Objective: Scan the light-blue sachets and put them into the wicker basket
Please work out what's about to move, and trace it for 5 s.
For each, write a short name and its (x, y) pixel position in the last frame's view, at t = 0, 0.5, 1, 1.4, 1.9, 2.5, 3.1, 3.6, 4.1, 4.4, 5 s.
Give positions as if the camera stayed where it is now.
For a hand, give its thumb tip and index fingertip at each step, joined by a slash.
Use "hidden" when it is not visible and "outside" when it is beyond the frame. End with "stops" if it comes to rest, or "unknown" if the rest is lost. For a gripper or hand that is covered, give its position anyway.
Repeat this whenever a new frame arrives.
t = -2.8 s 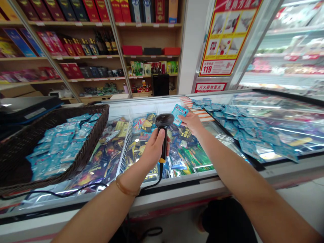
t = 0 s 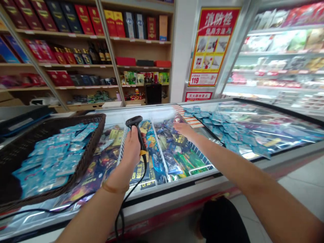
black handheld barcode scanner: (137, 131) (139, 136) (145, 137) (146, 137) (150, 138) (147, 137) (34, 138) (64, 134) (143, 130) (144, 133) (143, 135)
light-blue sachet: hidden (236, 151) (177, 130) (154, 120) (155, 117) (153, 118) (82, 125) hidden hidden hidden hidden
left hand: (136, 122)/(140, 131) (138, 128)/(141, 136) (147, 133)/(147, 140) (147, 133)/(149, 141) (152, 135)/(152, 143) (149, 133)/(149, 141) (11, 123)/(40, 134) (45, 121)/(70, 129) (143, 122)/(145, 130) (145, 126)/(146, 135) (144, 128)/(145, 135)
right hand: (174, 128)/(173, 128) (224, 140)/(237, 139) (175, 131)/(178, 127) (152, 119)/(158, 121) (153, 115)/(156, 118) (151, 117)/(155, 120) (87, 120)/(90, 118) (125, 126)/(124, 123) (183, 124)/(180, 122) (193, 126)/(197, 122) (220, 121)/(235, 121)

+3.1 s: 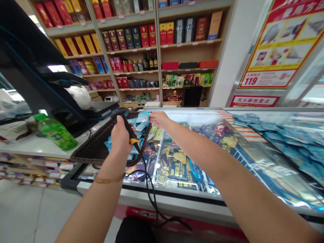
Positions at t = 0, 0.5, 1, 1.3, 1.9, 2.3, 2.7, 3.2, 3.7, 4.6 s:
black handheld barcode scanner: (125, 123) (139, 123) (193, 131) (194, 135) (192, 136) (192, 134) (192, 135) (192, 136) (193, 136) (199, 139)
bunch of light-blue sachets: (299, 147) (299, 147) (299, 147) (299, 147) outside outside (303, 145) hidden hidden (279, 132)
left hand: (119, 112)/(127, 121) (132, 113)/(142, 121) (195, 123)/(194, 132) (196, 128)/(194, 136) (196, 129)/(193, 137) (196, 129)/(193, 137) (196, 128)/(193, 136) (194, 128)/(192, 137) (196, 129)/(194, 137) (203, 132)/(200, 142)
right hand: (146, 115)/(149, 114) (172, 124)/(171, 122) (233, 133)/(230, 130) (248, 137)/(255, 134) (303, 139)/outside unknown

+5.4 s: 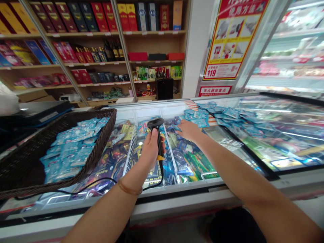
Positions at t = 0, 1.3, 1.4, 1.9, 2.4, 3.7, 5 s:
black handheld barcode scanner: (157, 133) (163, 133) (164, 133) (164, 131) (165, 132) (51, 129) (159, 131)
left hand: (157, 127)/(159, 135) (167, 131)/(166, 138) (167, 131)/(167, 138) (168, 132)/(167, 139) (169, 133)/(167, 141) (36, 116)/(55, 123) (159, 124)/(161, 133)
right hand: (177, 129)/(180, 129) (166, 105)/(167, 105) (165, 105)/(167, 106) (165, 105)/(169, 109) (165, 106)/(168, 108) (103, 120)/(103, 116) (182, 123)/(183, 120)

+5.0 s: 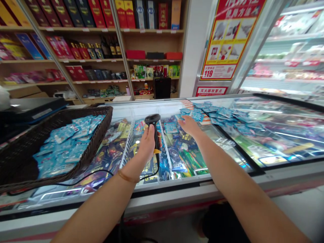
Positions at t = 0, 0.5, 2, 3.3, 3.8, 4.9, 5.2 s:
black handheld barcode scanner: (154, 129) (157, 130) (172, 134) (53, 128) (129, 121) (151, 131) (151, 131)
light-blue sachet: (171, 126) (168, 126) (179, 108) hidden hidden hidden hidden
left hand: (154, 122)/(156, 131) (157, 124)/(160, 133) (175, 134)/(173, 141) (38, 117)/(58, 124) (126, 111)/(135, 122) (150, 125)/(153, 133) (149, 125)/(153, 134)
right hand: (177, 121)/(179, 119) (169, 130)/(172, 124) (179, 107)/(181, 110) (95, 113)/(93, 110) (156, 117)/(152, 115) (190, 120)/(195, 115) (192, 119)/(192, 119)

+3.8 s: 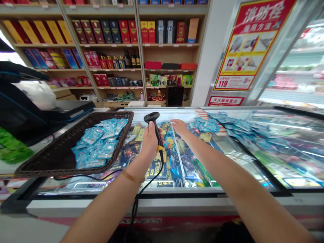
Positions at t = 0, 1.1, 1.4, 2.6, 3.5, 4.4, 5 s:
black handheld barcode scanner: (154, 127) (170, 137) (170, 137) (175, 139) (187, 142) (181, 138) (94, 129)
light-blue sachet: hidden hidden (208, 127) (193, 126) (193, 119) (191, 122) (113, 126)
left hand: (153, 118)/(158, 127) (171, 132)/(172, 139) (170, 132)/(172, 140) (175, 134)/(176, 141) (190, 141)/(187, 149) (183, 134)/(181, 143) (85, 117)/(99, 126)
right hand: (172, 124)/(169, 122) (205, 129)/(210, 125) (207, 129)/(207, 128) (195, 125)/(196, 125) (194, 117)/(195, 122) (190, 118)/(193, 124) (118, 120)/(120, 122)

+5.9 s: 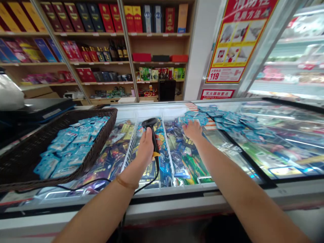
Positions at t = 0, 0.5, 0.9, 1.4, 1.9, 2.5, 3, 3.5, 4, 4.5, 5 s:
black handheld barcode scanner: (151, 132) (154, 137) (156, 137) (169, 140) (172, 142) (155, 137) (38, 138) (55, 137) (151, 128) (154, 136) (156, 136)
light-blue sachet: hidden (181, 125) (181, 121) (180, 116) (179, 115) (172, 124) (94, 127) hidden hidden hidden hidden
left hand: (152, 125)/(154, 134) (155, 129)/(157, 138) (157, 131)/(160, 138) (169, 138)/(170, 148) (174, 141)/(173, 149) (155, 129)/(158, 139) (10, 127)/(43, 134) (35, 131)/(59, 134) (147, 120)/(155, 130) (154, 128)/(158, 137) (156, 129)/(160, 139)
right hand: (184, 127)/(190, 122) (178, 128)/(186, 126) unknown

